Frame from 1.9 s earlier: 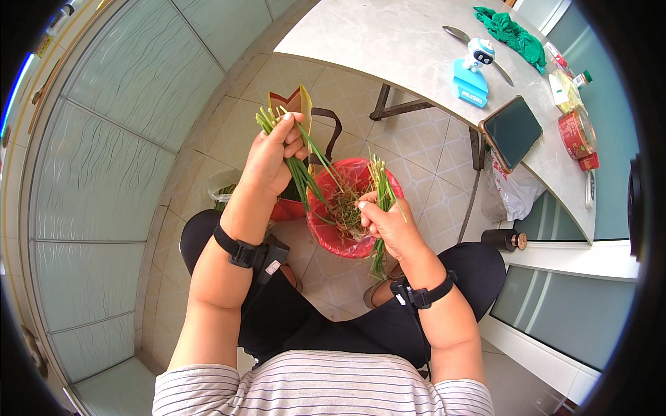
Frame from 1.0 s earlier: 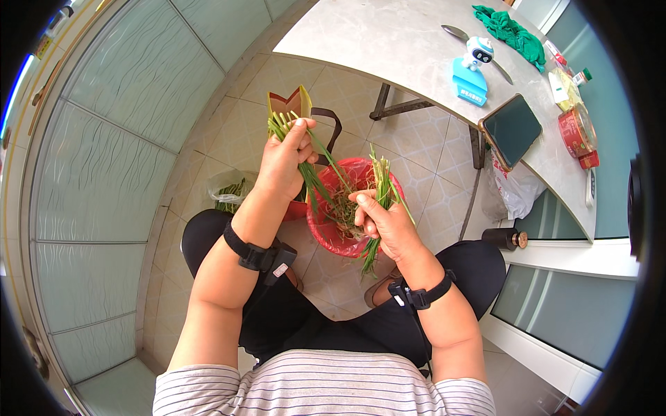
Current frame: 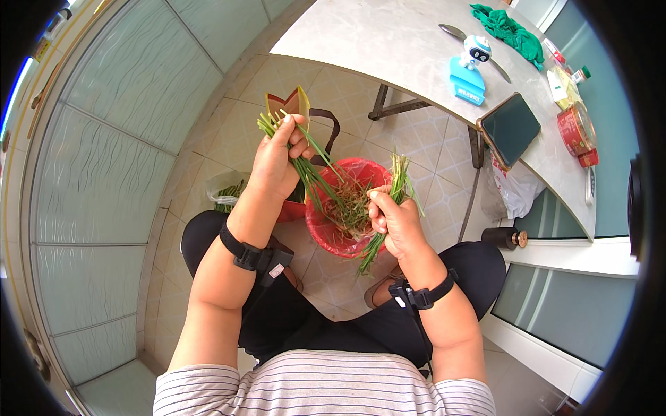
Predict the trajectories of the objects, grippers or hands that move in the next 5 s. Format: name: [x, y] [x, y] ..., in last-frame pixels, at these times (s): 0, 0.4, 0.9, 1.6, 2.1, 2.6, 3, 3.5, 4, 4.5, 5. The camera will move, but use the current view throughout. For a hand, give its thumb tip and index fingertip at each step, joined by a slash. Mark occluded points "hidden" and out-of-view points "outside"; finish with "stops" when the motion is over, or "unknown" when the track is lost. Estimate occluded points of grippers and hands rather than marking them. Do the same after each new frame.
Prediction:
bunch of trimmed green chives: [296, 159] [297, 153] [333, 188] [318, 176] [326, 183] [310, 170] [316, 181] [318, 183] [318, 171] [297, 162] [301, 162]
left hand: [291, 118]/[300, 120] [293, 117]/[303, 122] [369, 171]/[366, 175] [344, 152]/[344, 155] [351, 158]/[354, 158] [335, 145]/[335, 150] [344, 174]/[342, 173] [353, 172]/[349, 175] [321, 136]/[333, 141] [293, 123]/[304, 126] [300, 127]/[311, 128]
right hand: [374, 194]/[376, 195] [373, 192]/[375, 198] [363, 198]/[360, 198] [374, 188]/[368, 188] [371, 191]/[368, 189] [374, 192]/[373, 189] [380, 189]/[381, 185] [380, 189]/[380, 185] [380, 188]/[370, 190] [386, 186]/[378, 189] [368, 197]/[365, 197]

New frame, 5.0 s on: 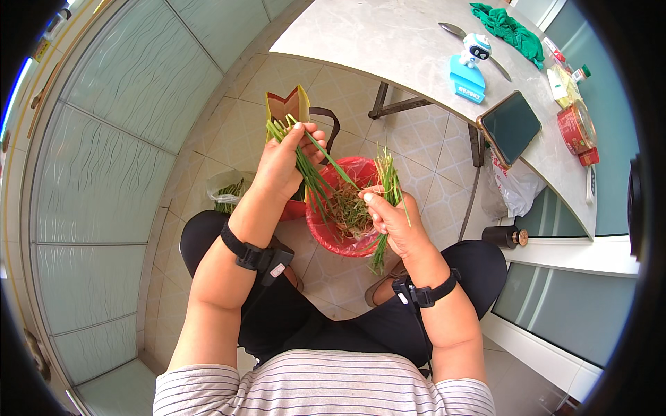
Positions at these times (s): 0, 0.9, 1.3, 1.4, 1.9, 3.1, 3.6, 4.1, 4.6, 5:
bunch of trimmed green chives: [302, 161] [303, 158] [312, 165] [315, 167] [320, 171] [321, 177] [334, 191] [317, 175] [310, 169] [321, 174]
bunch of untrimmed green chives: [390, 206] [400, 207] [388, 206] [387, 206] [388, 208] [383, 209] [376, 207] [381, 208] [387, 208] [387, 207]
left hand: [300, 125]/[312, 127] [296, 122]/[309, 124] [307, 127]/[319, 129] [313, 130]/[324, 133] [319, 134]/[330, 137] [339, 145]/[342, 154] [371, 188]/[370, 189] [341, 152]/[341, 154] [327, 139]/[326, 147] [344, 151]/[342, 155]
right hand: [368, 195]/[365, 196] [392, 183]/[390, 185] [365, 196]/[364, 189] [364, 196]/[363, 190] [368, 193]/[371, 194] [368, 192]/[363, 189] [363, 201]/[357, 187] [376, 189]/[367, 188] [372, 191]/[372, 193] [371, 190]/[371, 192]

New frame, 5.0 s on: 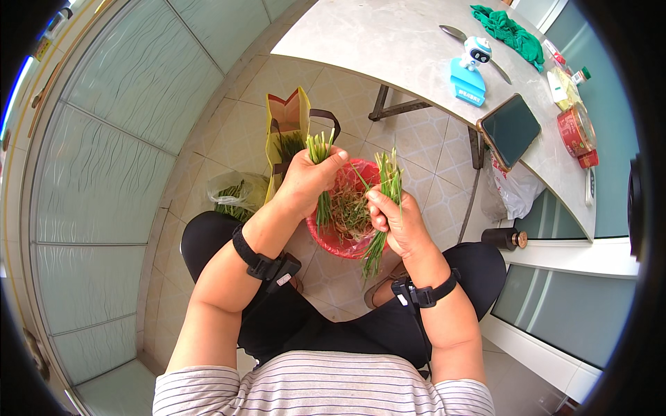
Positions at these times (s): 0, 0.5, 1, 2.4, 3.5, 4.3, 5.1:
bunch of trimmed green chives: [322, 177] [319, 181] [328, 185] hidden [316, 172] [325, 178] [306, 165]
bunch of untrimmed green chives: [387, 210] [391, 209] hidden [382, 210] [387, 210] [376, 206] [367, 203]
left hand: [344, 154]/[342, 158] [351, 160]/[345, 173] [360, 167]/[356, 177] unknown

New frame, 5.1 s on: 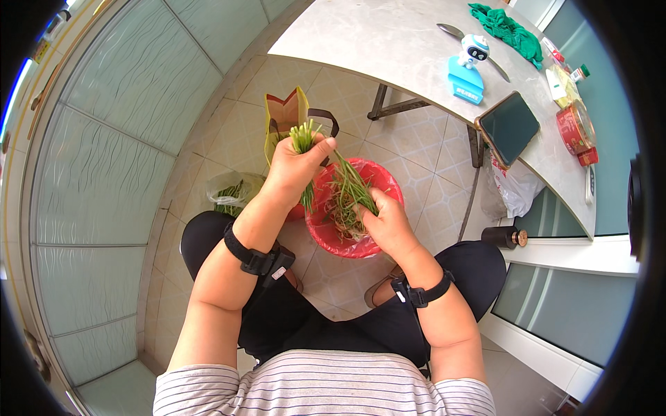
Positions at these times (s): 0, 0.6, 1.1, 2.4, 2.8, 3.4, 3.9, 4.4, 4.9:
bunch of trimmed green chives: [305, 164] [292, 154] [279, 148] [315, 184] [309, 178] [289, 160] [266, 148] [322, 179] [318, 177]
bunch of untrimmed green chives: [366, 202] [364, 196] [370, 195] [375, 208] [382, 204] [386, 202] [409, 200] [387, 201] [393, 199]
left hand: [333, 142]/[331, 146] [311, 124]/[317, 128] [290, 115]/[300, 118] [345, 179]/[346, 187] [338, 170]/[340, 180] [309, 136]/[314, 144] [279, 113]/[286, 117] [351, 159]/[350, 164] [347, 155]/[344, 163]
right hand: [358, 207]/[357, 195] [357, 207]/[356, 202] [365, 207]/[364, 201] [384, 190]/[363, 192] [379, 183]/[373, 181] [378, 185]/[375, 185] [407, 181]/[405, 185] [370, 191]/[371, 183] [382, 183]/[379, 183]

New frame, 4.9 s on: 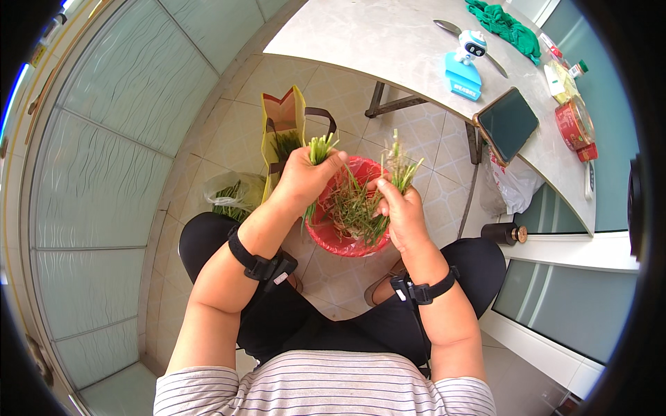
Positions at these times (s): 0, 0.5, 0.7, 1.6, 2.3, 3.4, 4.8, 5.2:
bunch of trimmed green chives: [315, 176] [299, 167] [303, 169] [320, 183] [328, 186] [331, 188] [334, 192] [319, 177]
bunch of untrimmed green chives: [391, 198] [403, 198] [403, 198] [392, 207] [391, 207] [390, 208] [391, 209] [383, 213]
left hand: [344, 154]/[342, 162] [325, 142]/[326, 149] [332, 148]/[333, 154] [354, 173]/[348, 176] [357, 180]/[352, 175] [368, 183]/[366, 186] [368, 182]/[370, 184] [338, 149]/[346, 158]
right hand: [380, 181]/[377, 181] [393, 178]/[387, 191] [398, 176]/[388, 190] [376, 189]/[375, 187] [373, 191]/[372, 192] [374, 191]/[371, 193] [378, 187]/[371, 190] [366, 199]/[359, 197]

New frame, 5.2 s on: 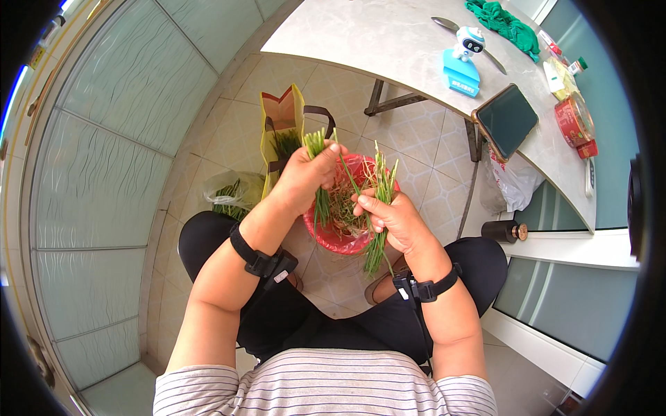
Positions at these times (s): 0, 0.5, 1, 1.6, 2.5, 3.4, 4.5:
bunch of trimmed green chives: [317, 175] [283, 155] [271, 148] [269, 147] [331, 188] [290, 164] [283, 163]
bunch of untrimmed green chives: [382, 210] [381, 216] [385, 217] [394, 208] [382, 207] [387, 210] [418, 201]
left hand: [336, 147]/[343, 155] [287, 117]/[296, 121] [271, 111]/[280, 114] [259, 106]/[270, 108] [363, 172]/[363, 173] [307, 130]/[311, 134] [296, 127]/[298, 131]
right hand: [364, 196]/[358, 195] [361, 205]/[356, 208] [364, 208]/[359, 209] [380, 188]/[377, 191] [364, 197]/[360, 194] [380, 186]/[369, 187] [408, 177]/[406, 182]

